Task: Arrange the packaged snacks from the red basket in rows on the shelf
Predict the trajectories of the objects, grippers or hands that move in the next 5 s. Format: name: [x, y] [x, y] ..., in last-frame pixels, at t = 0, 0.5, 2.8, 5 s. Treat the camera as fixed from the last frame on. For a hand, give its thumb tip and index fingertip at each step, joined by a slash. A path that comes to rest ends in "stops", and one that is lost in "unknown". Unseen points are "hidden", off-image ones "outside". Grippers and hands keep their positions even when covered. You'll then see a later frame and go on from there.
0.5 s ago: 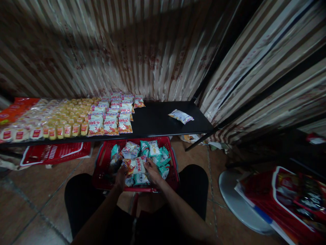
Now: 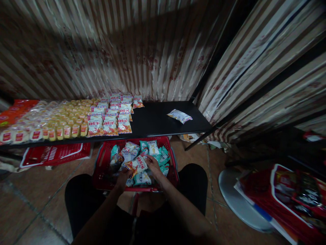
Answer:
white and orange snack packet with striped edges: [137, 165] [137, 163] [135, 158] [135, 164]
right hand: [145, 158]/[145, 156] [142, 154]/[143, 151] [142, 173]/[137, 160] [137, 176]/[141, 162]

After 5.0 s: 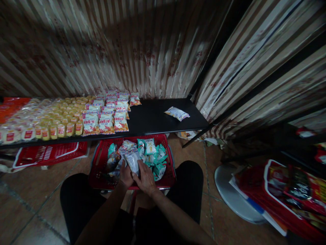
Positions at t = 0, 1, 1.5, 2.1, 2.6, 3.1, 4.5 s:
white and orange snack packet with striped edges: [132, 162] [141, 159] [141, 161] [143, 158] [143, 154] [145, 142] [142, 120]
left hand: [136, 169]/[137, 164] [137, 163]/[136, 159] [139, 164]/[137, 159] [140, 157]/[140, 157] [141, 153]/[139, 152] [142, 142]/[141, 142] [137, 122]/[137, 121]
right hand: [134, 174]/[138, 161] [143, 165]/[145, 158] unknown

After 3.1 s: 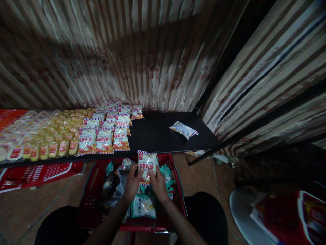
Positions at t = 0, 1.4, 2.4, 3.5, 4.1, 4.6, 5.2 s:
white and orange snack packet with striped edges: [147, 167] [145, 138] [143, 125] [140, 118] stops
left hand: [144, 168]/[143, 165] [138, 140]/[138, 139] [141, 135]/[139, 128] [140, 128]/[138, 121] stops
right hand: [150, 169]/[149, 166] [149, 142]/[151, 135] [148, 129]/[149, 123] [145, 121]/[145, 117] [144, 120]/[145, 116] [141, 121]/[144, 116] [142, 123]/[146, 117]

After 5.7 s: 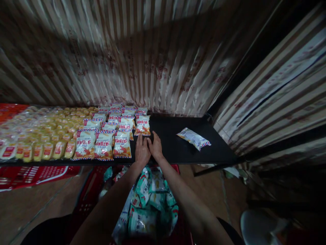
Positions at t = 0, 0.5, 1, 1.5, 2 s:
left hand: [146, 145]/[146, 138] [145, 172]/[148, 161] [118, 191]/[120, 181] [121, 195]/[119, 185] [128, 203]/[125, 190]
right hand: [149, 139]/[152, 132] [148, 162]/[143, 155] [128, 195]/[123, 185] [126, 195]/[125, 187] [132, 197]/[130, 190]

